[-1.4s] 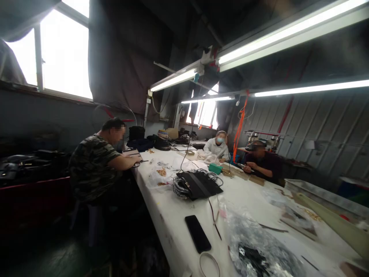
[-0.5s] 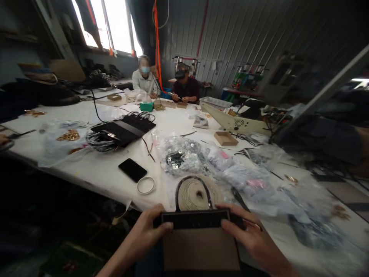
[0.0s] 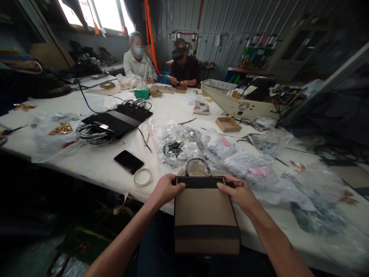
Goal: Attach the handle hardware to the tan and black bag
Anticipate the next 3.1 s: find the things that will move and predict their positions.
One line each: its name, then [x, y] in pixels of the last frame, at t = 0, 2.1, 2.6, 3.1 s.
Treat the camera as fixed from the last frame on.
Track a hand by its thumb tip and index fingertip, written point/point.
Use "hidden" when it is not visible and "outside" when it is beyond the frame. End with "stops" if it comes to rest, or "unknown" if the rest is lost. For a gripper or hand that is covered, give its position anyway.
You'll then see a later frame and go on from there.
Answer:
tan and black bag: [205, 212] hidden [186, 184] [201, 202]
left hand: [183, 185]/[177, 189] [181, 182]/[179, 170] [183, 196]/[179, 180] [181, 193]/[178, 180]

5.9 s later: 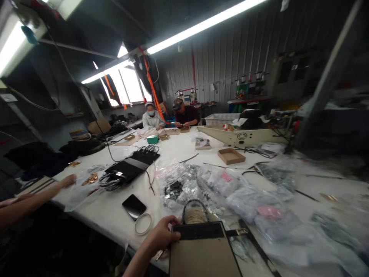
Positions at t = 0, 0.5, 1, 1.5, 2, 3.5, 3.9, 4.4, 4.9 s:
tan and black bag: [202, 254] [202, 259] [200, 251] [203, 268] [195, 240] hidden hidden hidden hidden

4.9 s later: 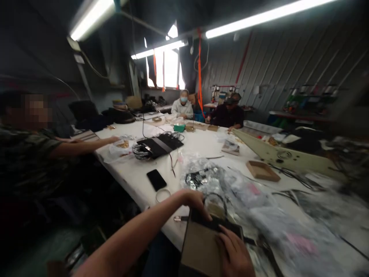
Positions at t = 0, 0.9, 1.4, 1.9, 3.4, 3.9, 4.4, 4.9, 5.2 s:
tan and black bag: hidden [207, 239] [208, 243] [210, 246] [216, 264] stops

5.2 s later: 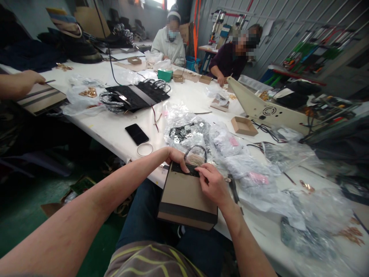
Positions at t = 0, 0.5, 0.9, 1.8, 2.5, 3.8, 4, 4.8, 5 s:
right hand: [202, 173]/[195, 170] [199, 173]/[194, 172] [199, 173]/[194, 172] [197, 172]/[195, 173] [198, 171]/[195, 174] [201, 180]/[192, 174] stops

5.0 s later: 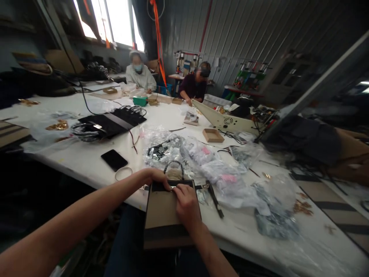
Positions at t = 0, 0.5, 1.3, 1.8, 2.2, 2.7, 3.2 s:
flat dark metal tool: [215, 200] [214, 193] [216, 195] [183, 183] [180, 182] [182, 180] [184, 182]
right hand: [181, 194]/[173, 187] [210, 188]/[212, 177] [212, 176]/[216, 196] [187, 166]/[187, 185] [180, 166]/[181, 184] [183, 166]/[184, 183] [183, 170]/[185, 186]

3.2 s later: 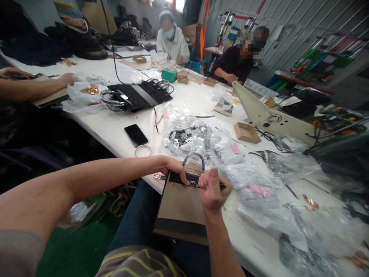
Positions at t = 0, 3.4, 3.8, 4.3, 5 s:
flat dark metal tool: [210, 185] [206, 185] [210, 185] [202, 174] [208, 190]
right hand: [212, 171]/[209, 189] [211, 168]/[209, 188] [219, 167]/[217, 189] [202, 148]/[207, 166] [221, 171]/[214, 192]

